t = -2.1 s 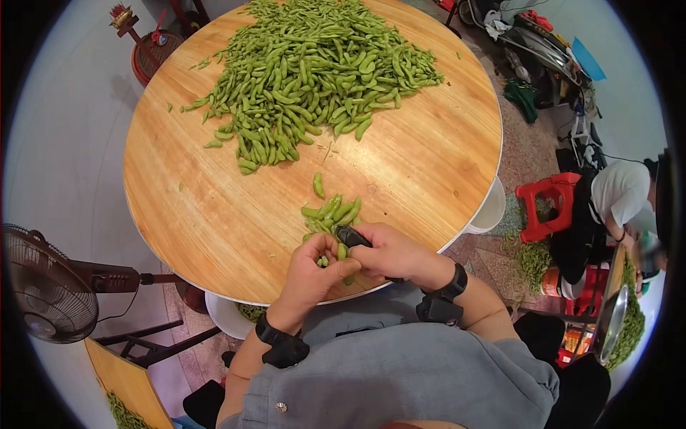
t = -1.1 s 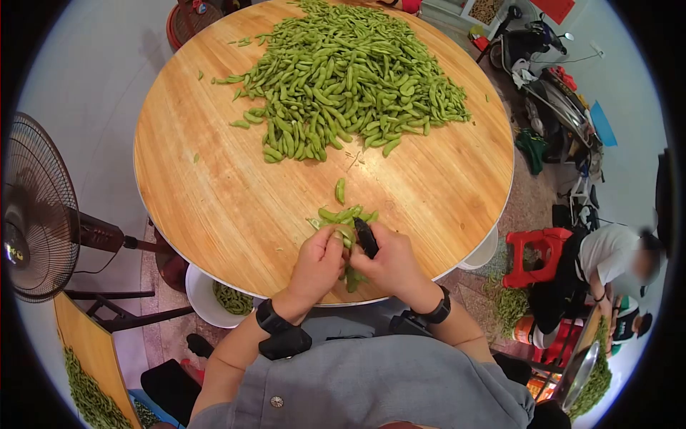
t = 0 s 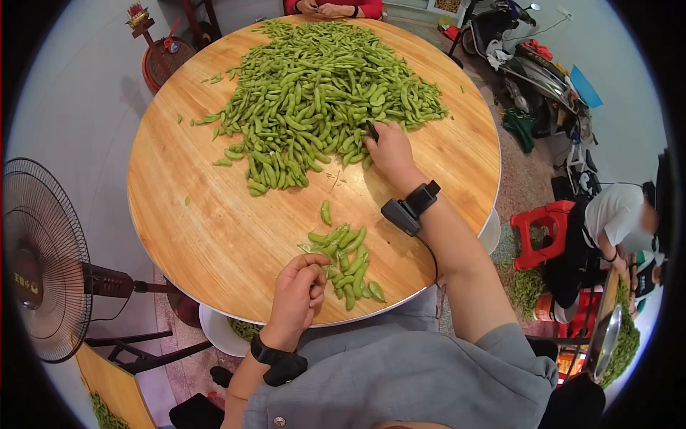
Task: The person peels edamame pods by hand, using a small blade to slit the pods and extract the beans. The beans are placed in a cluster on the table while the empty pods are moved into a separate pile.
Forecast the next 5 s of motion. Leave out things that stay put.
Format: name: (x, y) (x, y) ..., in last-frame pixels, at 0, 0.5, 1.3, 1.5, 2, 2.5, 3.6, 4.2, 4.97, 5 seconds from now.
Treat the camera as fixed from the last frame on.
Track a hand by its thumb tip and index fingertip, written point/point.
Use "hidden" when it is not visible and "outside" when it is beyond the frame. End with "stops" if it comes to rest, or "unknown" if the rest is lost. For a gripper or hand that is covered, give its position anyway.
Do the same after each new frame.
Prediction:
black utility knife: (373, 132) (395, 225) (378, 271) (371, 272) (368, 271) (373, 253) (359, 261) (364, 247) (376, 196) (375, 204)
long yellow-green edamame pod: hidden (360, 244) (350, 261) (346, 262) (341, 264) (348, 263) (342, 270) (345, 266) (293, 274) (293, 274)
short green edamame pod: hidden (365, 187) (365, 187) (365, 187) (365, 187) (365, 187) (365, 187) (365, 187) (360, 199) (357, 212)
handful of shelled green beans: hidden hidden hidden hidden hidden hidden (338, 287) (330, 290) (320, 293) (321, 292)
left hand: (315, 268)/(323, 260) (335, 243)/(349, 246) (349, 270)/(353, 275) (342, 272)/(347, 271) (330, 259)/(343, 269) (347, 260)/(357, 278) (334, 256)/(344, 269) (339, 273)/(352, 261) (327, 272)/(336, 277) (327, 270)/(336, 276)
right hand: (369, 135)/(375, 133) (381, 235)/(380, 230) (375, 282)/(359, 259) (367, 281)/(352, 257) (365, 271)/(342, 257) (359, 259)/(357, 265) (351, 273)/(351, 262) (351, 254)/(353, 258) (367, 205)/(374, 202) (367, 212)/(374, 210)

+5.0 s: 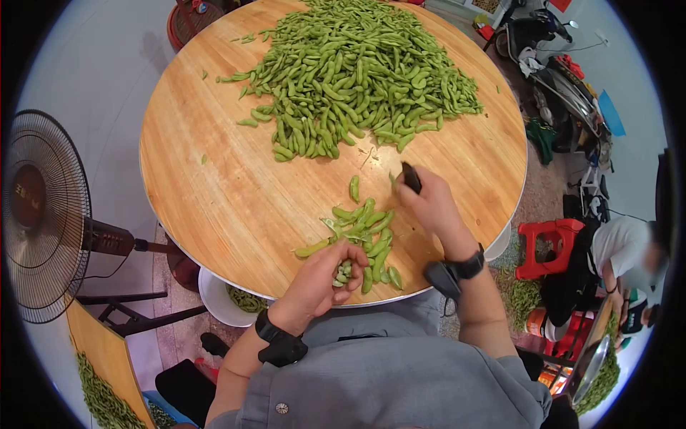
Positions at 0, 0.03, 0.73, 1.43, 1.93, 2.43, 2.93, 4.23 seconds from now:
black utility knife: (412, 179) (410, 187) (402, 247) (393, 252) (390, 249) (394, 252) (398, 251) (418, 267)
short green edamame pod: (392, 180) (388, 193) (377, 247) (372, 248) (370, 247) (371, 249) (382, 270) hidden
handful of shelled green beans: (343, 273) (344, 272) (346, 258) (346, 260) (345, 260) (350, 265) (357, 269) hidden
left hand: (353, 252)/(362, 258) (354, 249)/(362, 257) (371, 252)/(375, 257) (369, 251)/(367, 248) (363, 250)/(363, 249) (365, 250)/(370, 258) (375, 266)/(380, 273) (338, 242)/(347, 237)
right hand: (402, 187)/(408, 185) (402, 194)/(407, 193) (393, 253)/(388, 233) (390, 260)/(374, 231) (383, 260)/(367, 233) (392, 259)/(369, 242) (392, 266)/(388, 264) (398, 285)/(411, 248)

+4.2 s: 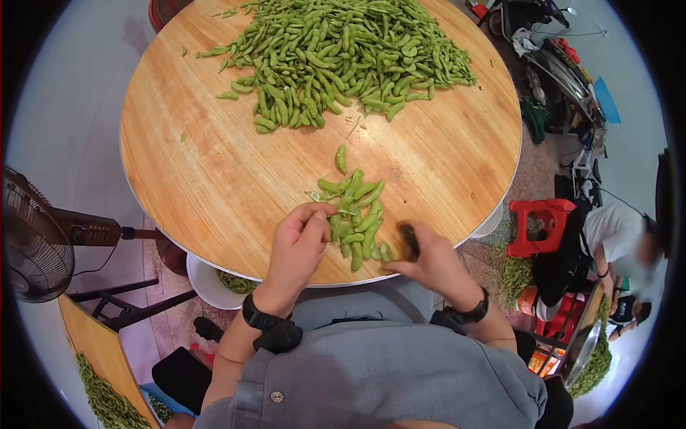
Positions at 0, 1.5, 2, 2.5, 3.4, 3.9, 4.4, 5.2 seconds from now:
black utility knife: (411, 242) (384, 236) (391, 266) (380, 220) (392, 202) (391, 214) (397, 205) (391, 208)
green edamame pod: hidden (348, 223) (367, 254) (358, 210) (373, 213) (378, 223) (378, 219) (371, 222)
left hand: (324, 216)/(333, 211) (348, 230)/(361, 234) (358, 260)/(367, 270) (358, 223)/(355, 222) (360, 213)/(371, 230) (375, 228)/(380, 247) (355, 213)/(367, 219) (358, 201)/(365, 216)
right hand: (390, 262)/(404, 223) (362, 244)/(372, 226) (390, 277)/(369, 260) (377, 228)/(357, 207) (381, 209)/(378, 210) (387, 227)/(384, 227) (390, 215)/(388, 220) (383, 214)/(382, 216)

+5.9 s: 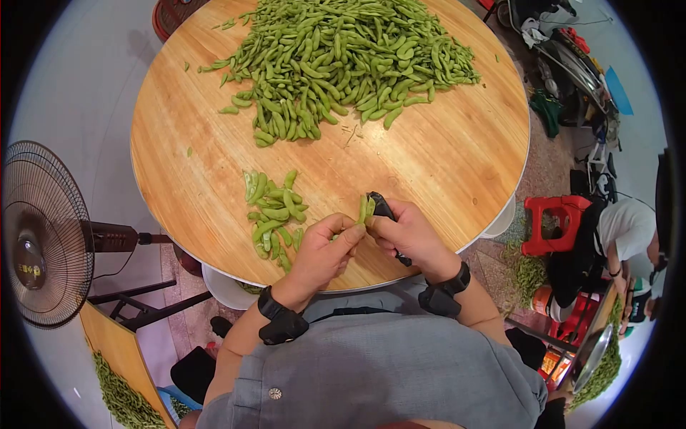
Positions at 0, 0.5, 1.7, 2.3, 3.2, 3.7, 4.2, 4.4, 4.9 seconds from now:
black utility knife: (385, 214) (380, 215) (378, 227) (397, 132) (383, 224) (374, 232) (377, 242) (392, 231) (386, 225)
green edamame pod: (366, 211) (366, 214) (359, 230) (318, 211) stops
green edamame pod: (392, 117) (392, 117) (392, 117) (388, 121) (352, 216) (349, 219) (355, 229) (353, 230) (361, 238)
handful of shelled green beans: hidden hidden hidden (312, 253) hidden hidden hidden (338, 262) hidden
left hand: (358, 227)/(358, 235) (352, 230)/(357, 247) (355, 243)/(360, 248) (312, 229)/(322, 231) (347, 227)/(355, 236) (346, 232)/(350, 237) (346, 234)/(354, 247) (340, 228)/(356, 246) (371, 242)/(365, 259)
right hand: (369, 220)/(372, 224) (366, 224)/(365, 225) (362, 234)/(363, 231) (381, 141)/(394, 143) (380, 235)/(362, 217) (374, 244)/(352, 220) (373, 246)/(346, 226) (381, 232)/(367, 229) (368, 231)/(377, 236)

